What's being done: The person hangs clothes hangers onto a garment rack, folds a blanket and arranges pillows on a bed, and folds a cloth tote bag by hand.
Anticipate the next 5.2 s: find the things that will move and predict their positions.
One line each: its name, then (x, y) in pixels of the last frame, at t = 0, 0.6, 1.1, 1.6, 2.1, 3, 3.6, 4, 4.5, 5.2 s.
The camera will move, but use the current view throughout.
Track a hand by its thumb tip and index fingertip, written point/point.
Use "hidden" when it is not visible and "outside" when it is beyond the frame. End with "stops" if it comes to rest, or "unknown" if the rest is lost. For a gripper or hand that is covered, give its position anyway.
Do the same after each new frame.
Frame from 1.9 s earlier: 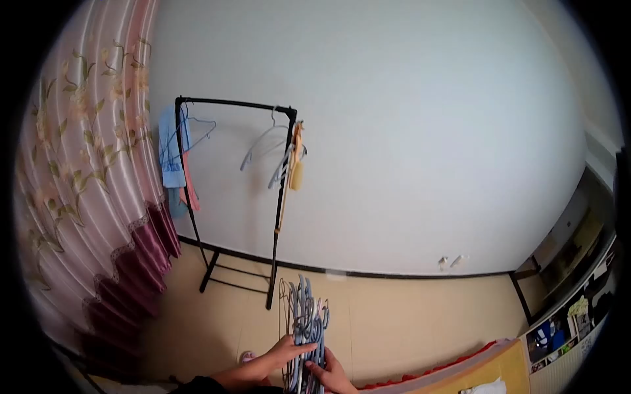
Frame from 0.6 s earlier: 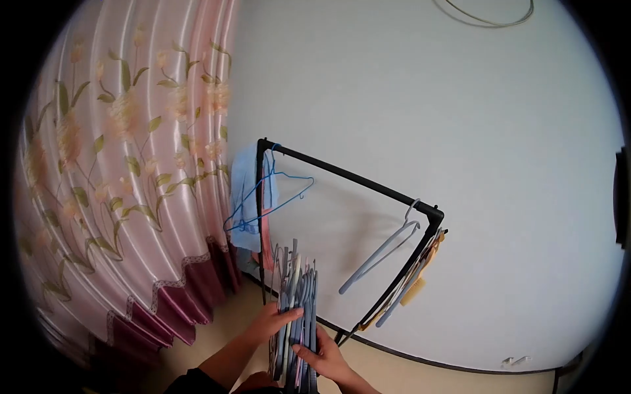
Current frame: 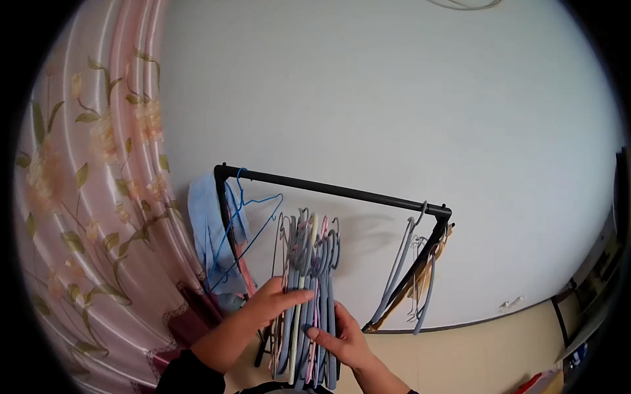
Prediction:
bunch of clothes hangers: (307, 295) (302, 243) (308, 236) (307, 242) (305, 249) (311, 250) (306, 249) (299, 246) (296, 244) (293, 245)
left hand: (310, 294)/(314, 291) (306, 221)/(314, 226) (311, 213)/(321, 222) (309, 215)/(318, 229) (305, 219)/(317, 234) (307, 229)/(321, 235) (304, 227)/(319, 233) (302, 222)/(322, 228) (303, 224)/(320, 227) (298, 227)/(312, 231)
right hand: (312, 331)/(317, 301) (304, 258)/(314, 237) (314, 242)/(318, 229) (321, 245)/(319, 235) (317, 255)/(314, 245) (320, 267)/(332, 249) (326, 210)/(334, 214) (331, 206)/(335, 212) (325, 187)/(331, 193) (308, 199)/(316, 208)

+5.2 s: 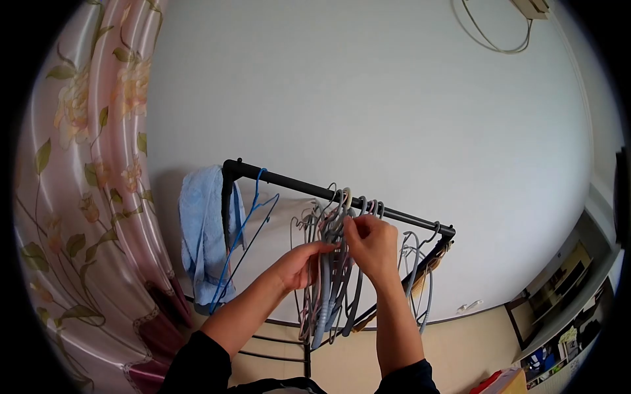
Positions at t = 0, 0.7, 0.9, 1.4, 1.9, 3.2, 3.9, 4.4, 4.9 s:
left hand: (329, 246)/(342, 250) (323, 245)/(336, 246) (323, 244)/(334, 247) (323, 245)/(330, 250) (312, 242)/(327, 249) (305, 240)/(310, 244) (280, 262)/(275, 241) (271, 299)/(264, 274) (352, 386)/(361, 373)
right hand: (352, 221)/(355, 228) (359, 197)/(361, 210) (356, 209)/(362, 218) (339, 219)/(342, 227) (344, 202)/(345, 212) (342, 199)/(349, 206) (368, 247)/(371, 253) (379, 304)/(378, 305) (428, 336)/(426, 336)

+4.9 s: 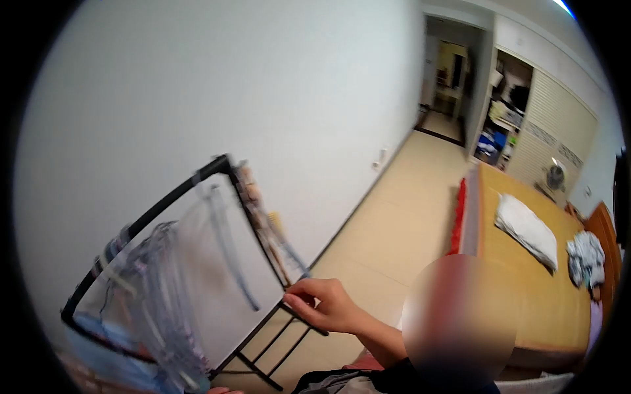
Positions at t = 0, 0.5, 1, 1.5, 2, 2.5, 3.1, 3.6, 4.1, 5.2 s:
white striped pillow: (527, 230) (527, 230) (527, 230) (527, 230) (527, 230) (527, 230) (521, 216) (508, 197) (512, 192) (510, 170)
left hand: outside (393, 279)/(400, 277) (460, 218)/(468, 216) (457, 168)/(462, 167) (464, 154)/(467, 155) (479, 140)/(479, 141) (469, 129)/(469, 130) (463, 121)/(464, 122) (469, 115)/(470, 116) (504, 126)/(505, 127)
right hand: (290, 298)/(291, 297) (443, 233)/(441, 235) (493, 221)/(492, 224) (492, 183)/(491, 186) (493, 194)/(491, 196) (502, 226)/(505, 236) (496, 208)/(496, 211) (487, 181)/(484, 186) (498, 177)/(496, 181) (499, 165)/(498, 166)

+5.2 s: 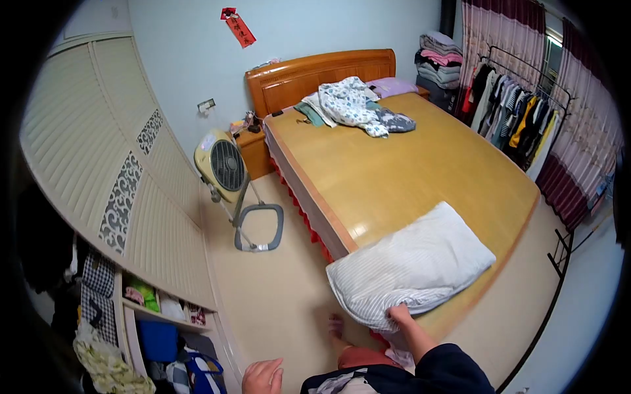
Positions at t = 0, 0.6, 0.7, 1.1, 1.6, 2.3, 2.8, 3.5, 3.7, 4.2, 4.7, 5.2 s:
white striped pillow: (414, 268) (374, 200) (362, 186) (316, 138) (315, 123) (317, 100) (305, 90) (312, 101) (314, 105) (314, 105) (310, 106) (306, 108)
keys with black loop strap: (303, 121) (303, 121) (303, 121) (303, 121) (303, 121) (303, 121) (303, 121) (303, 121) (304, 121) (300, 115) (276, 111) (244, 110)
left hand: (278, 371)/(279, 363) (263, 226)/(269, 220) (259, 213)/(265, 205) (246, 155)/(251, 152) (257, 130)/(261, 128) (282, 107)/(286, 107) (288, 112)/(289, 113) (298, 119)/(299, 119) (299, 122)/(299, 123) (297, 117)/(298, 117) (276, 115)/(276, 115) (246, 115)/(245, 116)
right hand: (387, 313)/(390, 314) (343, 217)/(350, 222) (336, 199)/(342, 203) (314, 152)/(316, 152) (316, 135)/(319, 135) (313, 122)/(314, 125) (308, 117)/(308, 120) (311, 132)/(310, 133) (311, 137)/(311, 137) stops

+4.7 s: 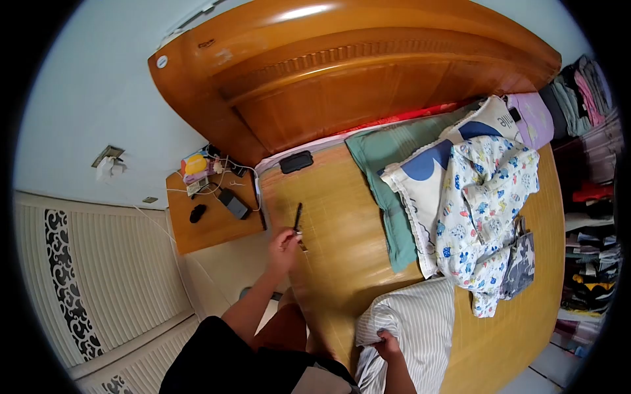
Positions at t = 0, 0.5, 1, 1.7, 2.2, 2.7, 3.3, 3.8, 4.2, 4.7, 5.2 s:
white striped pillow: (412, 335) (404, 329) (403, 318) (406, 314) (405, 312) (404, 322) (403, 358) outside stops
keys with black loop strap: (298, 227) (193, 194) (180, 176) (188, 162) (188, 162) (188, 166) hidden hidden hidden hidden hidden
white blanket with colorful cartoon print: (483, 212) (483, 212) (483, 212) (483, 212) (483, 212) (483, 212) (483, 212) (480, 217) (473, 287) (463, 352) (428, 377)
left hand: (298, 239)/(295, 235) (205, 203)/(203, 202) (191, 180)/(191, 181) (197, 164)/(197, 167) (196, 167)/(196, 167) (217, 202)/(221, 204) (386, 269)/(384, 271) (453, 226)/(446, 221) (416, 357)/(432, 336) (418, 391)/(440, 367) (404, 378)/(407, 367)
right hand: (379, 334)/(376, 331) (376, 331)/(371, 330) (376, 329)/(368, 330) (375, 332)/(367, 332) (375, 332)/(367, 333) (375, 331)/(367, 331) (335, 363)/(333, 365) (355, 381)/(355, 377) (418, 372)/(406, 360) outside/(499, 392) outside

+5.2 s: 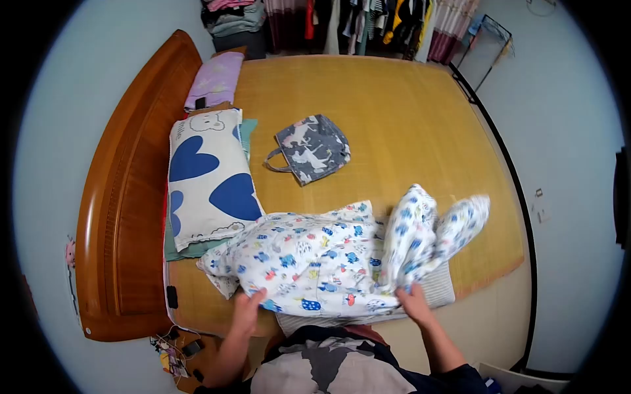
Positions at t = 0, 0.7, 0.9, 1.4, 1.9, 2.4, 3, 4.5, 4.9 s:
white blanket with colorful cartoon print: (330, 258) (350, 250) (352, 244) (349, 244) (397, 243) (400, 247) (409, 267) (348, 256) (348, 252)
left hand: (264, 295)/(266, 287) (264, 260)/(266, 252) (273, 257)/(274, 249) (302, 297)/(296, 292) (353, 286)/(333, 270) (284, 257)/(293, 249) (345, 276)/(347, 245) (287, 284)/(278, 279) (293, 280)/(278, 279)
right hand: (400, 294)/(401, 292) (417, 248)/(414, 246) (407, 257)/(413, 248) (431, 271)/(440, 268) (528, 240)/(519, 234) (548, 224)/(537, 222) (542, 321)/(536, 309) (432, 275)/(440, 265) (427, 255)/(435, 245)

